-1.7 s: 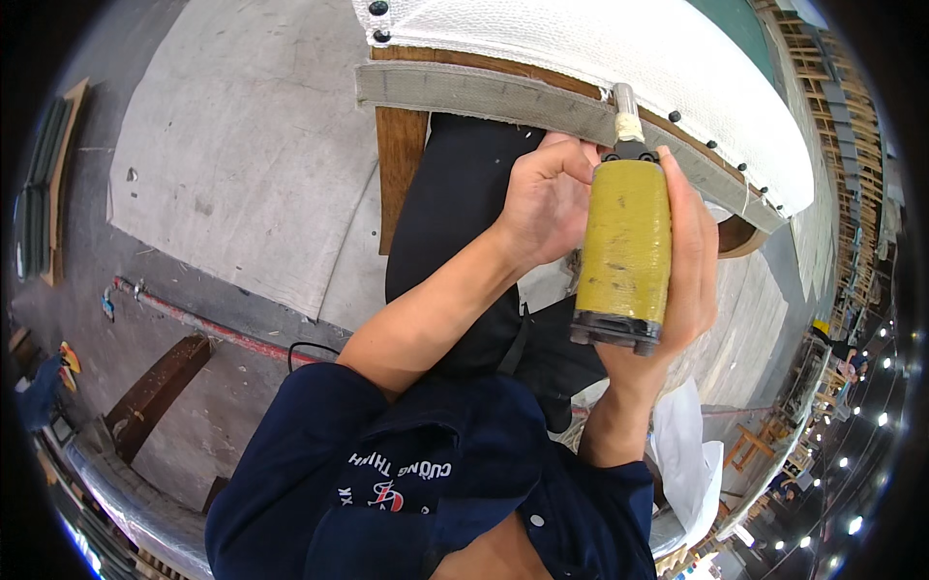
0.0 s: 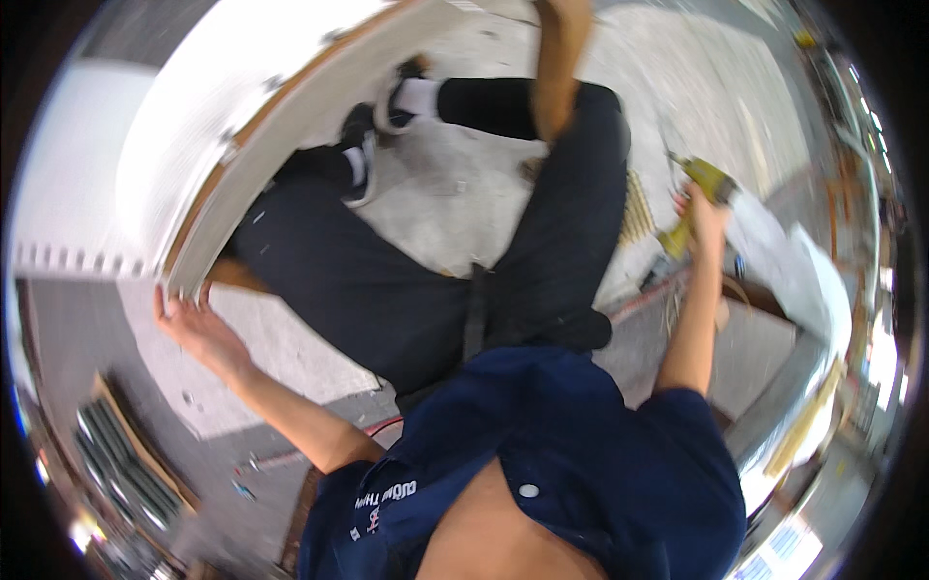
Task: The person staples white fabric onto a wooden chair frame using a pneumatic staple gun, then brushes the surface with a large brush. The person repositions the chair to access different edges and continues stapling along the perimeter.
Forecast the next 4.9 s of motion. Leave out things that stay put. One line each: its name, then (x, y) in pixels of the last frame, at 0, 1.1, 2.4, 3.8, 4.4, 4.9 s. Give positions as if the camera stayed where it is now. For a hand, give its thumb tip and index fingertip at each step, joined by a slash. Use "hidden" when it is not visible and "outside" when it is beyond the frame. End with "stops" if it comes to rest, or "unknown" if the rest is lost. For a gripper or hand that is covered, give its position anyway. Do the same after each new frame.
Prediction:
yellow pneumatic staple gun: (705, 180) (648, 233) (429, 178) (297, 236) (468, 148) (708, 212)
left hand: (167, 306)/(160, 282) (161, 293)/(165, 250) (202, 244)/(187, 209) (203, 218)/(190, 192) (206, 227)/(186, 202) (164, 288)/(181, 238)
right hand: (688, 181)/(690, 179) (638, 232)/(635, 236) (409, 188)/(373, 99) (308, 238)/(227, 183) (445, 220)/(445, 181) (691, 211)/(693, 208)

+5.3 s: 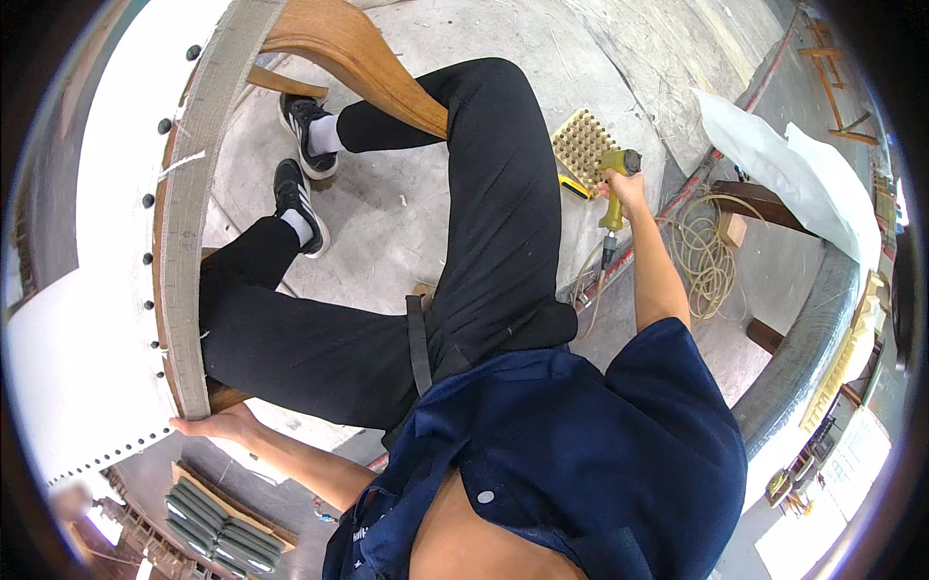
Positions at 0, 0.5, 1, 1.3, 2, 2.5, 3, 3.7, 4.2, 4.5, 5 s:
yellow pneumatic staple gun: (618, 162) (612, 160) (591, 102) (255, 399) (247, 412) (247, 436) (241, 439) (243, 442) (230, 449) (250, 393) (656, 119)
left hand: (171, 419)/(168, 385) (193, 435)/(185, 390) (194, 386)/(180, 367) (190, 379)/(172, 360) (200, 397)/(172, 366) (198, 402)/(174, 364) (194, 398)/(175, 358) (193, 400)/(176, 362) (190, 401)/(177, 363) (170, 402)/(159, 366) (181, 404)/(175, 374)
right hand: (606, 171)/(605, 168) (603, 164)/(605, 168) (542, 150)/(554, 139) (254, 381)/(189, 376) (246, 399)/(188, 391) (248, 434)/(199, 409) (242, 429)/(190, 421) (235, 420)/(189, 412) (222, 429)/(177, 411) (261, 393)/(207, 359) (631, 126)/(635, 121)

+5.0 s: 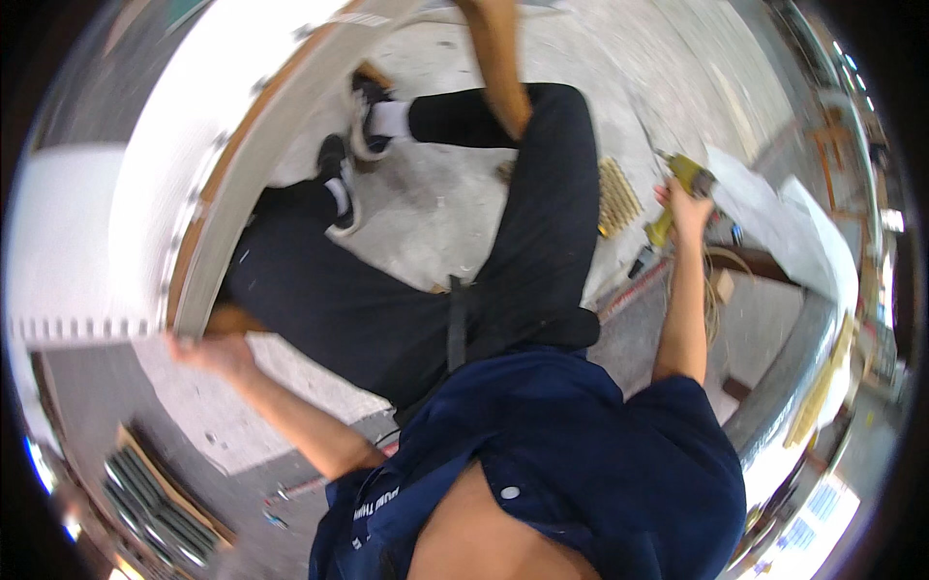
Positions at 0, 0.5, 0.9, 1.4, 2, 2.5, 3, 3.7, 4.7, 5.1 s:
yellow pneumatic staple gun: (690, 175) (640, 203) (632, 205) (662, 201) (322, 301) (257, 371) (259, 377) (252, 376) (694, 216) (639, 204)
left hand: (166, 328)/(166, 296) (157, 329)/(165, 289) (155, 328)/(160, 290) (174, 321)/(182, 298) (200, 301)/(176, 276) (206, 289)/(171, 274) (209, 286)/(169, 281) (210, 279)/(173, 274) (175, 305)/(180, 282) (157, 320)/(159, 290)
right hand: (669, 178)/(672, 175) (625, 207)/(625, 206) (616, 213)/(616, 212) (647, 206)/(645, 207) (319, 309)/(262, 249) (258, 358)/(199, 323) (256, 349)/(202, 332) (257, 363)/(195, 329) (674, 215)/(675, 211) (620, 206)/(621, 205)

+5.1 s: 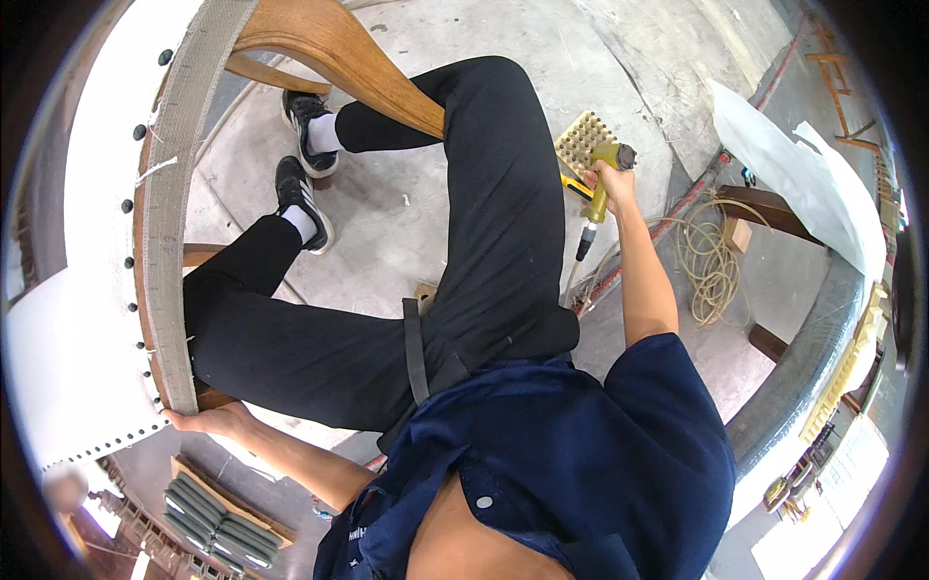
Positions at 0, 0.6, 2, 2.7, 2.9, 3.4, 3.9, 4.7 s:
yellow pneumatic staple gun: (613, 157) (600, 151) (207, 433) (205, 435) (205, 435) (206, 441) (200, 438) (191, 433)
left hand: (163, 415)/(160, 382) (204, 444)/(197, 435) (174, 374)/(179, 357) (175, 368)/(183, 350) (174, 368)/(184, 351) (172, 375)/(182, 350) (175, 369)/(185, 345) (175, 378)/(171, 355)
right hand: (592, 163)/(592, 160) (603, 155)/(603, 157) (219, 426)/(161, 419) (222, 430)/(160, 422) (222, 433)/(160, 419) (220, 440)/(162, 420) unknown

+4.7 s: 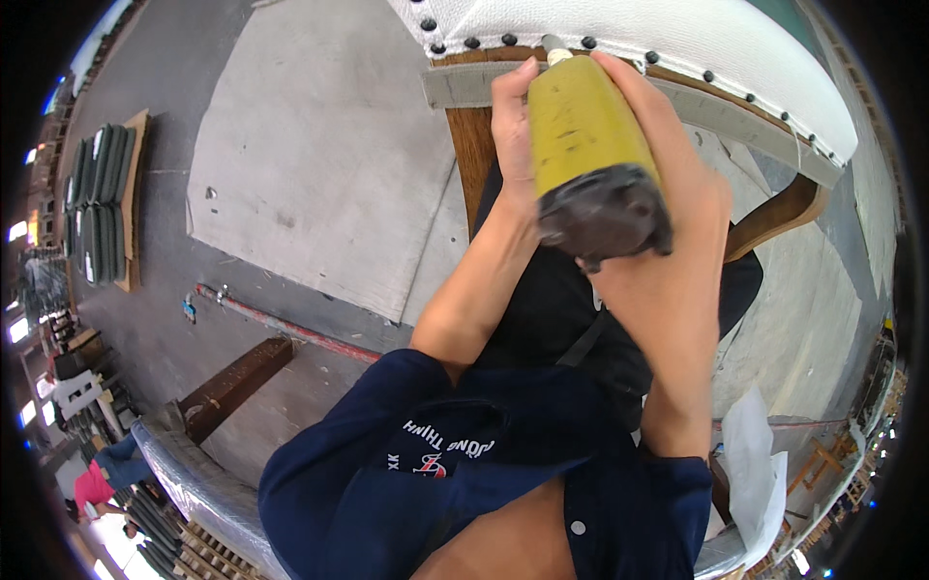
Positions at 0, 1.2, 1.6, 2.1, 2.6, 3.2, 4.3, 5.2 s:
yellow pneumatic staple gun: (588, 145) (699, 348) (704, 342) (766, 293) (651, 191) (644, 179) (702, 349) (781, 344)
left hand: (517, 69)/(569, 71) (504, 39)/(520, 3) (562, 62)/(574, 37) (567, 79)/(586, 46) (579, 86)/(632, 107) (584, 88)/(631, 105) (563, 24)/(550, 8) (627, 103)/(642, 85)
right hand: (606, 189)/(618, 73) (689, 337)/(686, 337) (708, 344)/(705, 343) (754, 285)/(783, 257) (640, 206)/(683, 113) (641, 212)/(676, 100) (690, 339)/(689, 339) (762, 333)/(769, 329)

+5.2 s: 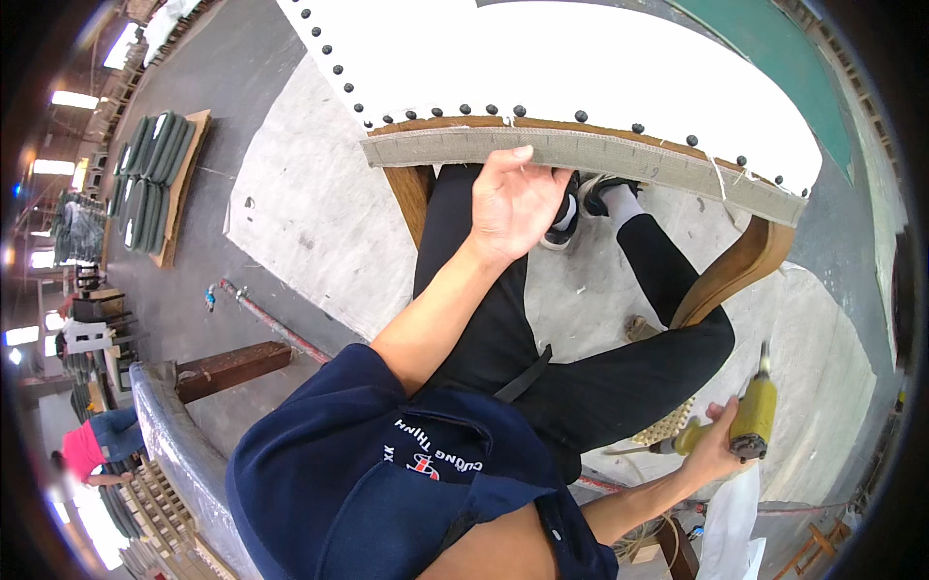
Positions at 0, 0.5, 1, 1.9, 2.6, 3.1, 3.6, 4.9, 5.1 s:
yellow pneumatic staple gun: (753, 415) (567, 228) (556, 225) (772, 390) (681, 429) (697, 421) (748, 419) (623, 245) (631, 252)
left hand: (525, 147)/(542, 130) (561, 154)/(570, 141) (562, 156)/(570, 140) (562, 138)/(567, 114) (506, 105)/(523, 84) (538, 142)/(565, 120) (571, 149)/(594, 137) (600, 178)/(615, 170) (587, 174)/(600, 154)
right hand: (730, 401)/(742, 398) (563, 239)/(602, 163) (553, 232)/(585, 151) (723, 372)/(749, 350) (674, 423)/(674, 422) (682, 403)/(680, 408) (717, 404)/(751, 392) (586, 265)/(638, 174) (625, 289)/(684, 201)

